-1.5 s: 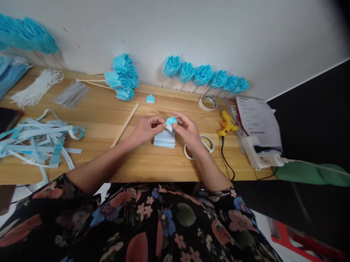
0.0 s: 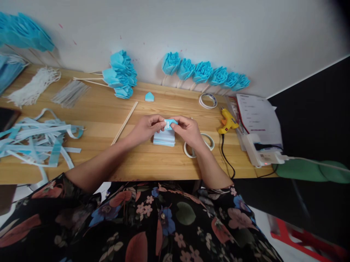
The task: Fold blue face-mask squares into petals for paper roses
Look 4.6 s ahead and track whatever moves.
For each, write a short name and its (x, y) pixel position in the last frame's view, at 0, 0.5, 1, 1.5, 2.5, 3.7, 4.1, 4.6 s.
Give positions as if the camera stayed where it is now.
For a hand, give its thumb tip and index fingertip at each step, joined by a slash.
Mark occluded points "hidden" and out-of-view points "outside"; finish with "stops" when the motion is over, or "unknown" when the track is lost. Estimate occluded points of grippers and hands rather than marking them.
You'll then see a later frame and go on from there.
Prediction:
folded blue mask petal: (171, 124) (170, 125) (169, 124) (167, 119) (170, 124) (170, 128) (171, 128) (169, 132)
left hand: (167, 124)/(163, 128) (168, 125)/(164, 127) (167, 123)/(163, 125) (164, 119)/(161, 122) (166, 124)/(160, 129) (169, 126)/(161, 132) (170, 129)/(164, 134) (168, 131)/(162, 137)
right hand: (170, 125)/(166, 122) (169, 126)/(165, 121) (168, 126)/(165, 116) (203, 123)/(199, 120) (194, 122)/(190, 122) (179, 126)/(175, 128) (178, 126)/(175, 126) (177, 130)/(172, 131)

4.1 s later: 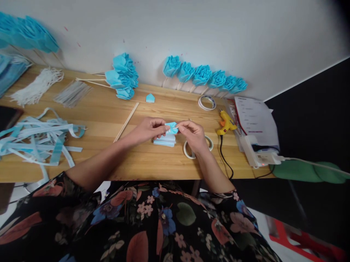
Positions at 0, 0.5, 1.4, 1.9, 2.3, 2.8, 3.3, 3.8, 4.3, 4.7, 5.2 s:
folded blue mask petal: (172, 128) (169, 132) (168, 134) (168, 133) (169, 133) (168, 123) (168, 118) (167, 118) (168, 117) (163, 103) hidden
left hand: (171, 129)/(164, 135) (168, 131)/(163, 137) (167, 131)/(162, 138) (168, 131)/(163, 138) (172, 132)/(164, 137) (167, 125)/(162, 129) (167, 120)/(161, 126) (165, 122)/(162, 124) (165, 121)/(160, 123) (159, 105)/(156, 109) (156, 104)/(154, 103)
right hand: (178, 127)/(175, 127) (177, 131)/(172, 131) (175, 133)/(169, 136) (175, 134)/(168, 136) (176, 133)/(169, 136) (180, 127)/(176, 118) (167, 123)/(168, 107) (171, 118)/(171, 105) (173, 117)/(173, 108) (184, 109)/(183, 102) (190, 107)/(187, 102)

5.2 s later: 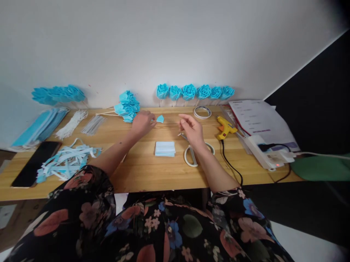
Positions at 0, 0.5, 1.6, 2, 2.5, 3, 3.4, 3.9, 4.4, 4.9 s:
blue and white mask square: (165, 148) (165, 148) (165, 148) (165, 148) (165, 148) (163, 147) (167, 147) (164, 143) (154, 141) (152, 138)
left hand: (155, 122)/(154, 121) (160, 119)/(162, 116) (149, 153)/(155, 145) (145, 145)/(149, 137) (144, 129)/(146, 127) (149, 132)/(153, 128) (162, 151)/(161, 150) (157, 142)/(156, 144) (154, 138)/(160, 136) (153, 137)/(157, 132)
right hand: (181, 119)/(178, 116) (182, 118)/(181, 114) (165, 139)/(164, 140) (160, 156)/(160, 151) (164, 153)/(164, 153) (163, 154)/(167, 153) (168, 142)/(170, 146) (164, 143)/(164, 142) (161, 143)/(157, 144) (161, 143)/(159, 140)

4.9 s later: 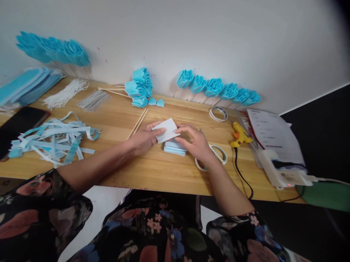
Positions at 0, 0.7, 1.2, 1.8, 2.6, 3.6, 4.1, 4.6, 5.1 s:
blue and white mask square: (166, 130) (166, 135) (168, 136) (173, 128) (170, 129) (169, 129) (168, 129) (166, 133) (171, 133)
left hand: (168, 130)/(172, 125) (171, 133)/(173, 125) (169, 140)/(176, 124) (171, 133)/(168, 141) (171, 130)/(168, 138) (170, 135)/(165, 145) (170, 135)/(167, 141) (169, 140)/(167, 137) (168, 136)/(168, 131)
right hand: (175, 139)/(174, 134) (176, 136)/(176, 135) (173, 139)/(172, 123) (172, 138)/(172, 124) (176, 139)/(169, 139) (175, 135)/(175, 135) (173, 137)/(173, 139) (174, 137)/(173, 138) (174, 136)/(173, 123)

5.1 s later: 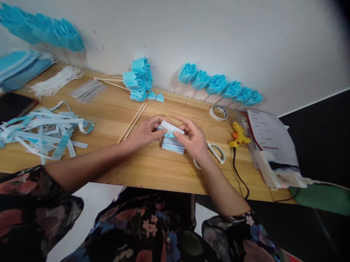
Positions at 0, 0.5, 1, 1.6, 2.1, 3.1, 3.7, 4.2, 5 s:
blue and white mask square: (170, 130) (172, 124) (170, 128) (173, 126) (175, 135) (173, 137) (175, 138) (174, 139) (172, 135)
left hand: (168, 132)/(168, 127) (174, 134)/(170, 133) (171, 134)/(166, 138) (171, 131)/(166, 138) (172, 138)/(167, 145) (170, 132)/(165, 143) (172, 136)/(166, 146) (173, 134)/(167, 145) (165, 131)/(163, 139)
right hand: (173, 133)/(173, 119) (174, 132)/(176, 130) (171, 134)/(171, 127) (172, 132)/(175, 124) (174, 131)/(173, 125) (177, 134)/(173, 130) (172, 135)/(172, 133) (179, 136)/(173, 135) (172, 133)/(172, 137)

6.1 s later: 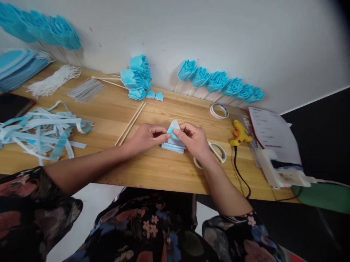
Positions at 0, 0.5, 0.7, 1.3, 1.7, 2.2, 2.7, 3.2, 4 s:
left hand: (170, 137)/(165, 143) (167, 132)/(164, 141) (168, 132)/(164, 140) (169, 135)/(163, 143) (170, 133)/(165, 142) (168, 131)/(165, 139) (168, 126)/(164, 135) (170, 134)/(166, 140) (170, 133)/(163, 141)
right hand: (172, 131)/(177, 137) (174, 131)/(174, 130) (173, 130)/(175, 134) (174, 130)/(175, 134) (175, 130)/(177, 134) (179, 125)/(173, 125) (175, 129)/(180, 135) (170, 133)/(172, 135) (172, 132)/(177, 139)

